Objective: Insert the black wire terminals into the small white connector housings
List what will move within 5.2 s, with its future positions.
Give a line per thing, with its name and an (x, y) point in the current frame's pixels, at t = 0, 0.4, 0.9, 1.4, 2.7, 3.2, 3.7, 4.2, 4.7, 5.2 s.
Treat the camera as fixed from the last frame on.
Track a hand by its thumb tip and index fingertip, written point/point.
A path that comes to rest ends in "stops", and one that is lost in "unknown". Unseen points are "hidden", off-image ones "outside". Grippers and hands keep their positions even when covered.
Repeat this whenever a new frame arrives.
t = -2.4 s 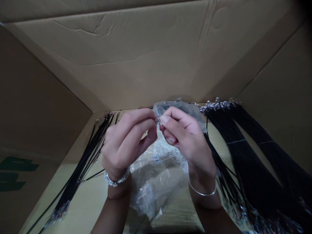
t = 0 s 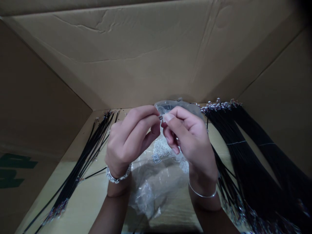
small white connector housing: (163, 118) (166, 116) (167, 117) (167, 118) (167, 117) (170, 116) (168, 117) (166, 118) (170, 118) (171, 116)
black cable with thin colored wire ends: (148, 131) (98, 172) (99, 172) (100, 166) (100, 165) (102, 169) (103, 168) (100, 167) (103, 170) (144, 130)
left hand: (157, 120)/(162, 123) (161, 118)/(164, 120) (159, 119)/(164, 124) (161, 128)/(165, 128) (162, 127)/(163, 129) (164, 119)/(165, 122) (163, 119)/(164, 123) (164, 124)/(167, 125) (160, 122)/(164, 123) (164, 120)/(159, 123)
right hand: (164, 112)/(165, 128) (169, 110)/(168, 127) (168, 111)/(169, 127) (168, 111)/(172, 127) (167, 112)/(172, 128) (171, 111)/(173, 127) (169, 112)/(172, 128) (167, 111)/(170, 128) (170, 111)/(172, 128) (172, 110)/(173, 127)

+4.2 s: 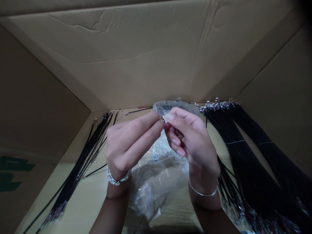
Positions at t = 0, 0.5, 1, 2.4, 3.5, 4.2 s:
small white connector housing: (165, 118) (168, 118) (170, 117) (155, 117) (160, 119) (159, 118)
black cable with thin colored wire ends: (97, 170) (100, 172) (142, 131) (130, 127) (140, 131) (142, 128)
left hand: (163, 124)/(165, 125) (159, 123)/(163, 124) (162, 121)/(157, 124) (148, 114)/(150, 122) (154, 119)/(155, 125) (152, 120)/(151, 121)
right hand: (166, 112)/(169, 129) (168, 111)/(170, 129) (170, 110)/(172, 127) (155, 119)/(155, 129) (162, 114)/(162, 128) (155, 124)/(157, 120)

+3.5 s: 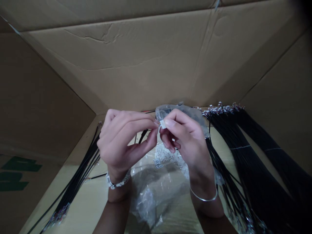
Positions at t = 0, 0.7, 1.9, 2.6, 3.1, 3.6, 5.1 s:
black cable with thin colored wire ends: (143, 135) (145, 132) (148, 137) (148, 140) (146, 138) (148, 140) (149, 141)
left hand: (157, 124)/(158, 129) (155, 124)/(154, 125) (160, 129)/(161, 131) (162, 129)/(161, 135) (161, 130)/(163, 132) (160, 131)/(167, 133) (162, 132)/(168, 135)
right hand: (164, 119)/(165, 133) (158, 129)/(160, 125) (161, 129)/(164, 128) (165, 131)/(167, 127) (163, 130)/(167, 125) (163, 131)/(168, 126) (164, 132)/(167, 129)

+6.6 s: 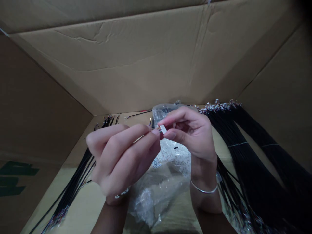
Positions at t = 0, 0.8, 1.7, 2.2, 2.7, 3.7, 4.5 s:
black cable with thin colored wire ends: (151, 131) (146, 139) (155, 128) (153, 129) (153, 130) (153, 131) (157, 131)
right hand: (159, 136)/(161, 126) (156, 139)/(158, 127) (160, 126)/(165, 140) (159, 129)/(162, 140) (158, 130)/(162, 139) (158, 129)/(160, 138) (160, 126)/(164, 137)

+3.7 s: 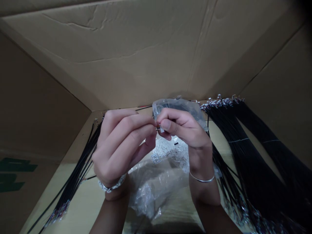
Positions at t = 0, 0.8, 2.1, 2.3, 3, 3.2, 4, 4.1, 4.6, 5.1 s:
small white connector housing: (161, 129) (163, 126) (164, 128) (166, 128) (161, 126) (160, 124) (159, 121) (158, 123) (155, 129) (156, 131)
black cable with thin colored wire ends: (154, 127) (158, 127) (159, 128) (161, 129) (142, 134) (140, 134) (140, 128) (140, 128) (140, 157) (142, 157)
left hand: (155, 127)/(156, 135) (158, 127)/(161, 132) (157, 128)/(160, 133) (161, 130)/(165, 133) (156, 123)/(155, 130) (156, 123)/(154, 130) (153, 127)/(156, 130) (152, 128)/(155, 131) (152, 135)/(152, 137) (153, 135)/(151, 139)
right hand: (159, 125)/(161, 134) (161, 122)/(165, 133) (160, 124)/(169, 137) (162, 123)/(171, 137) (158, 130)/(159, 123) (158, 129)/(158, 124) (158, 127)/(161, 125) (157, 129)/(161, 126) (155, 135)/(159, 133) (155, 135)/(159, 134)

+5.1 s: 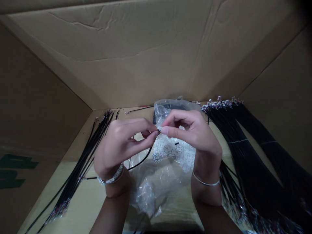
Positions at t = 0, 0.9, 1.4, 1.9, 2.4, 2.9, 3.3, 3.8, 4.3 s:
small white connector housing: (160, 129) (165, 124) (164, 121) (163, 123) (163, 118) (160, 116) stops
black cable with thin colored wire ends: (147, 155) (149, 152) (146, 154) (149, 152) (154, 131) (151, 130) stops
left hand: (157, 134)/(155, 138) (160, 127)/(160, 135) (160, 126)/(162, 130) (161, 126)/(160, 133) (156, 122)/(157, 128) (156, 120)/(155, 128) (154, 120)/(153, 130) (156, 119)/(153, 128) (157, 119)/(154, 128)
right hand: (159, 133)/(164, 132) (164, 128)/(170, 129) (163, 125)/(168, 126) (162, 127)/(168, 127) (164, 121)/(167, 121) (160, 118)/(163, 118) (158, 116)/(161, 118) (157, 118)/(161, 118) (158, 119)/(162, 119)

